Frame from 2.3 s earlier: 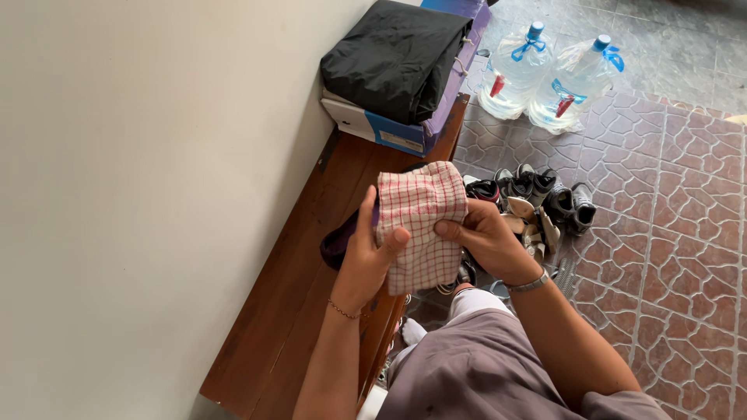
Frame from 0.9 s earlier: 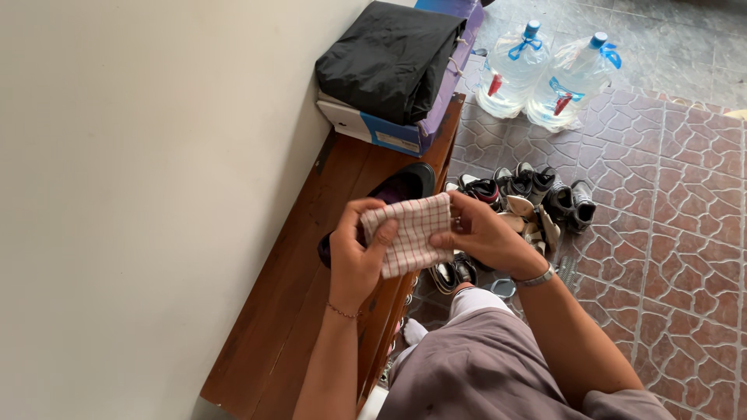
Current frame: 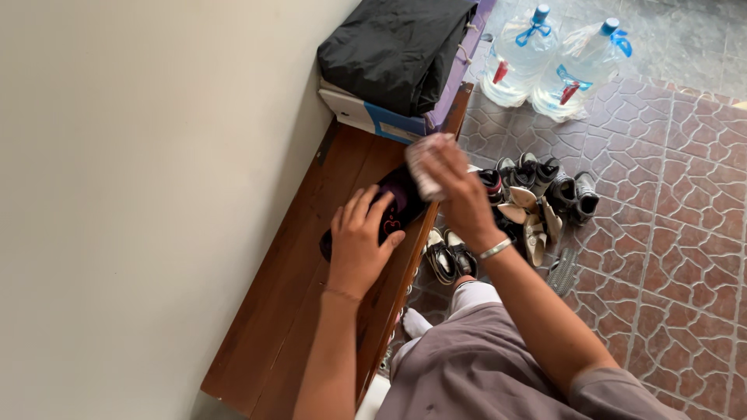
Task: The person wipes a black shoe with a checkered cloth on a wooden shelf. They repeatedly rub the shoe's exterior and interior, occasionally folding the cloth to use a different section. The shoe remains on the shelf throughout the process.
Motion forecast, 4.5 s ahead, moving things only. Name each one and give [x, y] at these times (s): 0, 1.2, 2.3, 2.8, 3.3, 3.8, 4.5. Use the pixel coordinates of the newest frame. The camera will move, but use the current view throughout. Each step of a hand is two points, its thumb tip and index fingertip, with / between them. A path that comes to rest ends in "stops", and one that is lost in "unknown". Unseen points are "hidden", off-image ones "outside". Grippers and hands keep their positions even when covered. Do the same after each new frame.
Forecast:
red and white checkered cloth: [427, 166] [410, 180] [369, 177] [451, 178] [433, 158] [422, 175] [427, 163]
black shoe with purple lining: [388, 210] [372, 203] [368, 200] [373, 190] [371, 200] stops
left hand: [402, 233]/[388, 193] [401, 205]/[381, 196] [382, 194]/[344, 206] [377, 190]/[340, 204] [356, 238]/[309, 234] [390, 236]/[335, 249] [389, 237]/[344, 254]
right hand: [433, 184]/[418, 159] [431, 203]/[406, 184] [389, 165]/[362, 168] [463, 188]/[450, 187] [447, 163]/[424, 157] [436, 181]/[415, 177] [447, 172]/[420, 155]

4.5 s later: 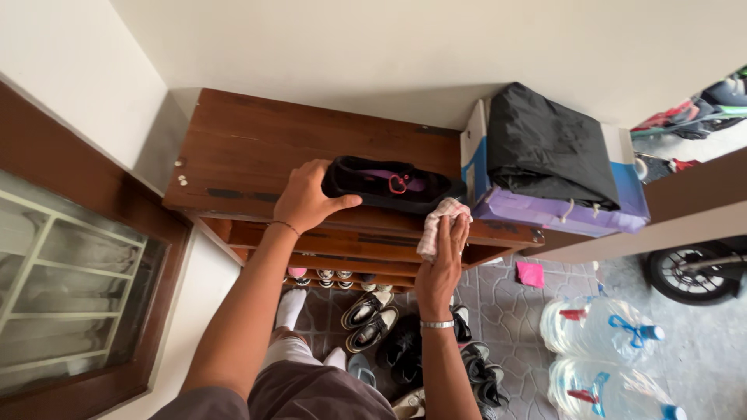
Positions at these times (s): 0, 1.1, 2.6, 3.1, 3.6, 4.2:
red and white checkered cloth: [441, 225] [438, 236] [342, 219] [373, 210] [415, 205] [368, 166]
left hand: [360, 201]/[336, 171] [354, 179]/[372, 128] [337, 207]/[339, 155] [340, 215]/[341, 163] [349, 215]/[348, 162] [351, 219]/[312, 128]
right hand: [439, 250]/[446, 214] [431, 257]/[451, 224] [342, 235]/[341, 218] [366, 231]/[376, 204] [406, 227]/[414, 193] [374, 183]/[369, 154]

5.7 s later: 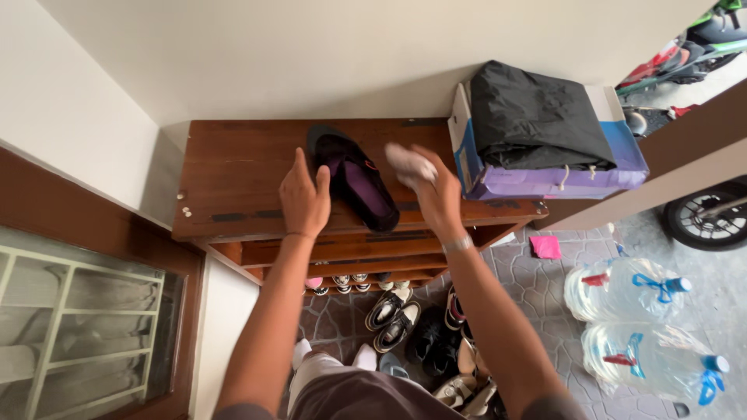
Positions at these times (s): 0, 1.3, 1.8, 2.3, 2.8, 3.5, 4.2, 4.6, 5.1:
red and white checkered cloth: [409, 163] [396, 205] [355, 134] [398, 202] [394, 196] [406, 258] [377, 251] [382, 255] [385, 221]
black shoe with purple lining: [355, 177] [360, 187] [359, 186] [359, 184] [358, 187] [364, 186] [369, 185] [370, 184] [375, 188]
left hand: [326, 170]/[300, 148] [326, 159]/[333, 135] [322, 156]/[327, 129] [325, 155]/[330, 132] [326, 156]/[333, 133] [333, 154]/[337, 131] [340, 153]/[343, 128] [337, 154]/[336, 137] [344, 231]/[334, 186]
right hand: [417, 176]/[415, 149] [418, 226]/[398, 188] [361, 140]/[348, 130] [400, 199]/[392, 189] [391, 204]/[387, 184] [399, 263]/[398, 243] [372, 261]/[378, 241] [379, 259]/[384, 239] [382, 241]/[388, 213]

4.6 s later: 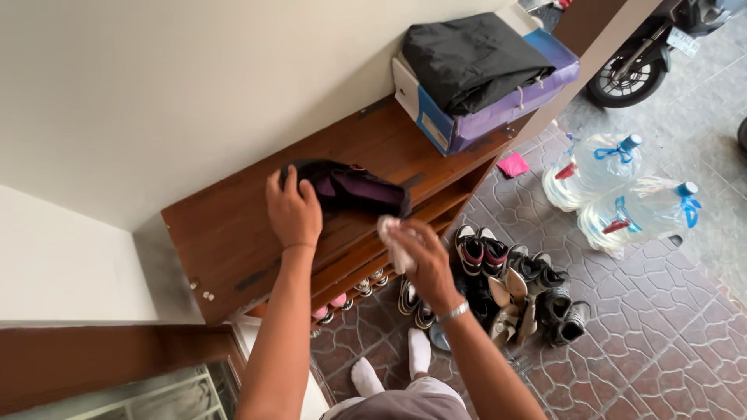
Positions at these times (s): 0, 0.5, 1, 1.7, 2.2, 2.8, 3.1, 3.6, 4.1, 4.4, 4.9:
red and white checkered cloth: [394, 243] [380, 213] [407, 166] [402, 262] [353, 248] [316, 197] [327, 196] [328, 225] [309, 187] [310, 200] [339, 215]
black shoe with purple lining: [348, 189] [358, 189] [358, 192] [360, 182] [360, 182] [365, 160] [362, 173] [360, 174] [362, 177] [372, 167] [369, 171]
left hand: [303, 180]/[293, 165] [352, 241]/[319, 207] [353, 241]/[319, 209] [341, 237]/[325, 214] [337, 238]/[329, 208] [379, 174]/[343, 154] [342, 197]/[318, 176] [358, 222]/[340, 201] [326, 174]/[315, 163] [349, 186]/[324, 167] [369, 209]/[354, 188]
right hand: [394, 247]/[390, 228] [387, 231]/[380, 204] [411, 167]/[407, 150] [416, 261]/[411, 248] [388, 259]/[383, 256] [374, 146]/[369, 134] [375, 146]/[369, 140] stops

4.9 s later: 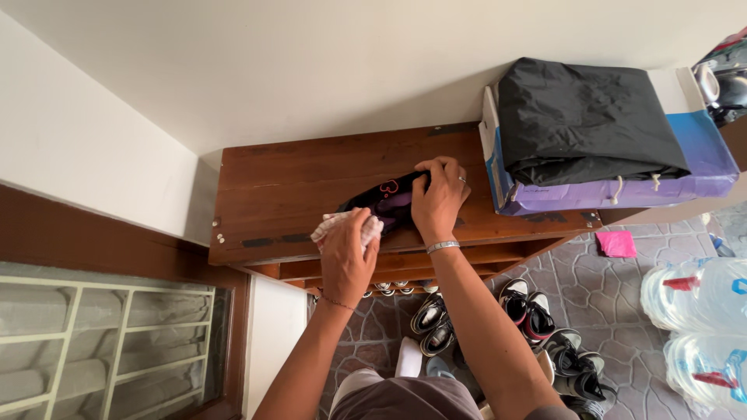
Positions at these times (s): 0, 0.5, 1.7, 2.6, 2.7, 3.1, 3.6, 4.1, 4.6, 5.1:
red and white checkered cloth: [342, 228] [326, 218] [327, 224] [327, 223] [328, 225] [339, 239] [333, 220] [330, 222] [327, 229] [329, 233]
black shoe with purple lining: [389, 202] [382, 210] stops
left hand: [378, 235]/[368, 210] [326, 209]/[319, 200] [328, 220]/[325, 212] [328, 222]/[326, 217] [329, 228]/[324, 215] [349, 255]/[340, 235] [335, 216]/[327, 204] [329, 218]/[328, 212] [325, 228]/[320, 228] [335, 240]/[320, 223]

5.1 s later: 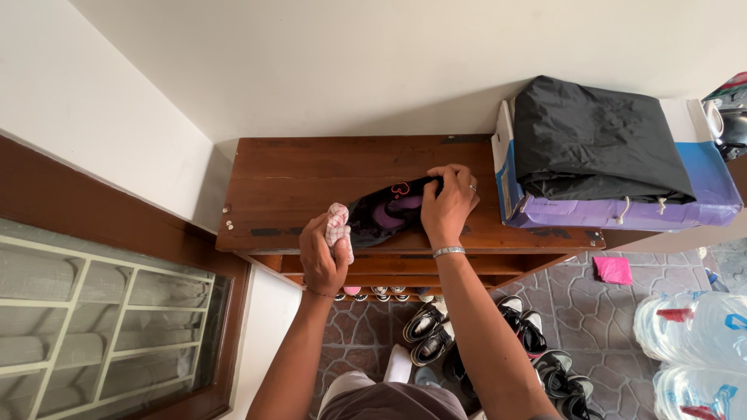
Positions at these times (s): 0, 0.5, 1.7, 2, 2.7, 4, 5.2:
red and white checkered cloth: [338, 229] [341, 231] [361, 197] [365, 194] [350, 231] [350, 237] [341, 220]
left hand: [343, 236]/[331, 218] [356, 247]/[334, 225] [363, 204]/[356, 200] [366, 204]/[362, 194] [356, 242]/[345, 214] [361, 252]/[346, 222] [339, 222]/[344, 205]

